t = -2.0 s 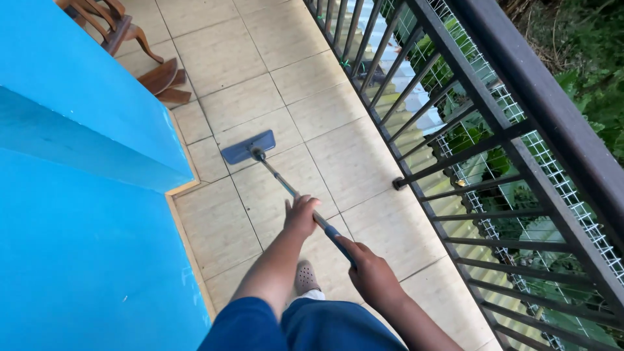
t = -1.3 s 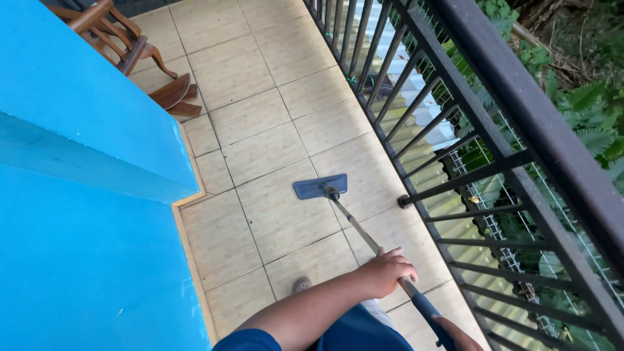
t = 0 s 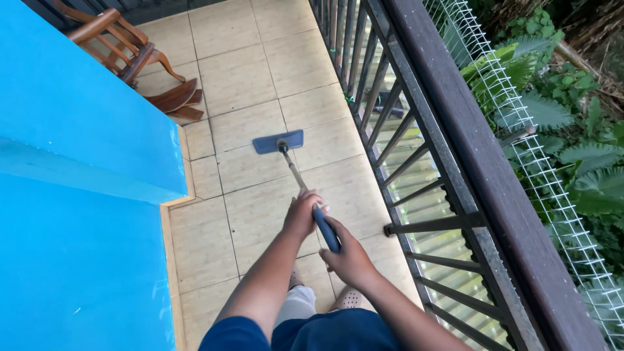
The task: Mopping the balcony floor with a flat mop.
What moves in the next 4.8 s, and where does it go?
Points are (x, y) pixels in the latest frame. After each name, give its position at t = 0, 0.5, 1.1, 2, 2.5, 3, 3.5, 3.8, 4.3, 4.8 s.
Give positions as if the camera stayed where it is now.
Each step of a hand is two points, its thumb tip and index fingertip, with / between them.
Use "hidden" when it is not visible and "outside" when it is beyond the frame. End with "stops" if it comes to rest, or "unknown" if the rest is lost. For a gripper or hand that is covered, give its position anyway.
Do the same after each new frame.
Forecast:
flat mop with blue head and grip: (300, 181) (317, 208) (302, 177) (307, 178) (308, 176) (317, 201) (300, 165) (304, 167) (326, 195) (305, 162)
left hand: (328, 208)/(321, 204) (342, 239)/(344, 243) (327, 202)/(323, 192) (321, 213)/(331, 209) (322, 209)/(332, 206) (337, 229)/(344, 229) (316, 199)/(321, 192) (323, 195)/(327, 189) (351, 224)/(354, 228) (318, 195)/(321, 196)
right hand: (321, 251)/(325, 218) (356, 299)/(346, 253) (326, 246)/(322, 212) (329, 259)/(326, 223) (332, 250)/(326, 213) (343, 292)/(334, 249) (309, 229)/(308, 199) (318, 230)/(319, 200) (361, 287)/(350, 239) (319, 236)/(314, 202)

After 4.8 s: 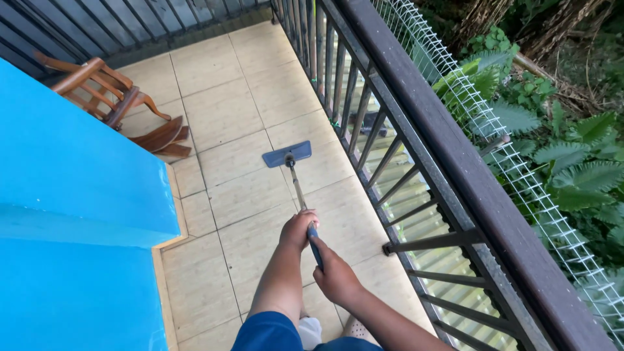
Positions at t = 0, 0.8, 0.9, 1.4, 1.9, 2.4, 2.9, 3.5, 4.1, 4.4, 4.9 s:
flat mop with blue head and grip: (299, 194) (332, 234) (332, 238) (307, 197) (336, 228) (350, 232) (338, 201) (344, 207) (350, 242) (330, 222) (341, 281)
left hand: (316, 225)/(319, 226) (362, 277)/(366, 262) (358, 273)/(362, 266) (316, 234)/(312, 212) (366, 260)/(367, 260) (385, 260)/(392, 256) (362, 232)/(360, 225) (366, 243)/(372, 243) (374, 284)/(376, 284) (345, 265)/(347, 257) (355, 333)/(360, 324)
right hand: (321, 270)/(312, 235) (369, 326)/(357, 282) (370, 334)/(354, 287) (326, 262)/(320, 238) (369, 314)/(359, 266) (388, 322)/(379, 281) (366, 283)/(361, 244) (386, 301)/(372, 256) outside/(379, 307) (356, 325)/(340, 285) outside

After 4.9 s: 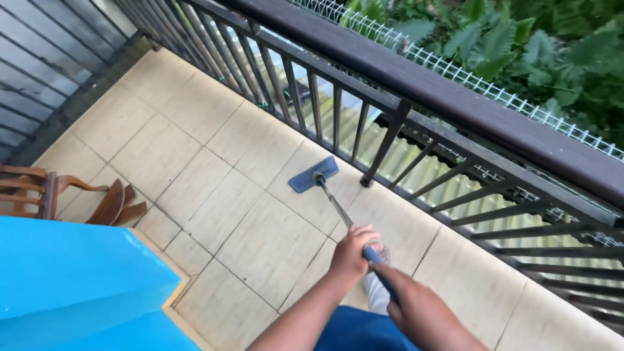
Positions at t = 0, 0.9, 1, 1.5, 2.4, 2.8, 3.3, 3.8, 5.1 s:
flat mop with blue head and grip: (342, 214) (386, 288) (418, 326) (439, 299) (391, 308) (410, 341) outside outside (418, 348)
left hand: (380, 246)/(380, 238) (419, 329)/(419, 326) outside (452, 341)/(458, 340) (390, 346)/(403, 337) outside outside outside outside
right hand: (396, 308)/(372, 265) outside outside outside outside outside outside outside outside

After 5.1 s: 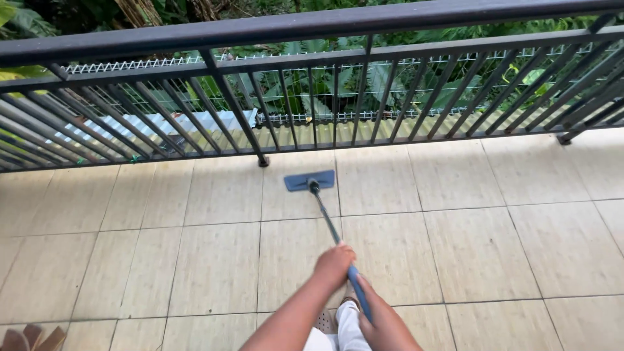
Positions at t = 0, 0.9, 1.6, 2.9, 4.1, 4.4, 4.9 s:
flat mop with blue head and grip: (331, 227) (323, 227) (330, 226) (281, 205) (334, 192) (359, 212) (347, 200)
left hand: (351, 262)/(352, 266) (335, 268)/(341, 268) (344, 262)/(348, 267) (300, 245)/(303, 233) (361, 221)/(359, 219) (388, 242)/(397, 239) (378, 234)/(371, 234)
right hand: (364, 316)/(358, 275) (351, 318)/(350, 281) (351, 272)/(339, 288) (281, 276)/(285, 242) (370, 235)/(362, 211) (412, 287)/(400, 252) (389, 259)/(378, 230)

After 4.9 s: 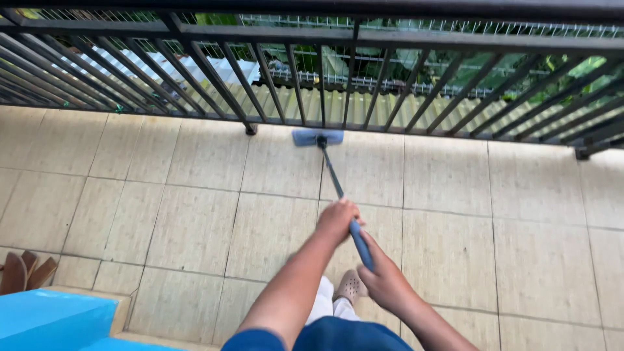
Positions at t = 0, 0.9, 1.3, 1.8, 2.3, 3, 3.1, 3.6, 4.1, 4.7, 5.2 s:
flat mop with blue head and grip: (335, 181) (244, 182) (244, 207) (204, 175) (256, 223) (223, 232) (230, 243) (224, 290) (190, 318) (209, 310) (199, 325)
left hand: (365, 221)/(357, 219) (281, 212)/(288, 213) (289, 235)/(295, 230) (245, 185)/(234, 175) (297, 229)/(301, 225) (267, 224)/(258, 219) (282, 223)/(273, 230) (277, 271)/(274, 272) (243, 297)/(246, 287) (263, 287)/(265, 280) (253, 303)/(253, 294)
right hand: (362, 267)/(360, 227) (293, 249)/(282, 219) (317, 268)/(295, 249) (245, 218)/(243, 195) (354, 242)/(321, 221) (297, 248)/(273, 228) (315, 255)/(279, 245) (320, 291)/(281, 280) (271, 321)/(235, 308) (302, 303)/(264, 298) (282, 334)/(248, 317)

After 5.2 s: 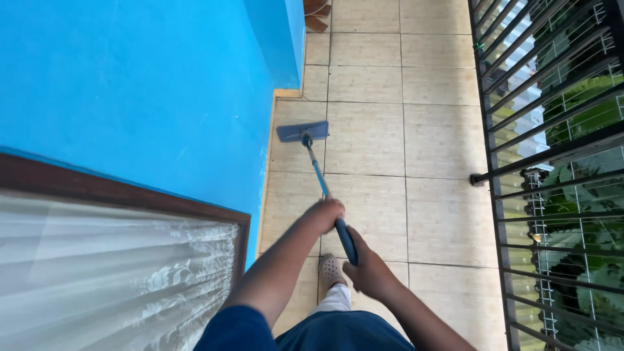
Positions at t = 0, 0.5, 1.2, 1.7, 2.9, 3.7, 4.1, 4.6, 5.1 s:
flat mop with blue head and grip: (322, 181) (332, 259) (317, 234) (356, 343) outside (427, 334) (406, 272) (418, 254) (422, 239)
left hand: (336, 221)/(343, 220) (343, 295)/(344, 301) (346, 250)/(343, 234) outside outside outside (410, 313)/(420, 307) (443, 312)/(445, 303) (422, 290)/(433, 295)
right hand: (348, 265)/(348, 227) outside/(360, 316) (337, 324)/(346, 284) outside outside outside outside/(419, 348) outside/(448, 332) outside/(434, 318)

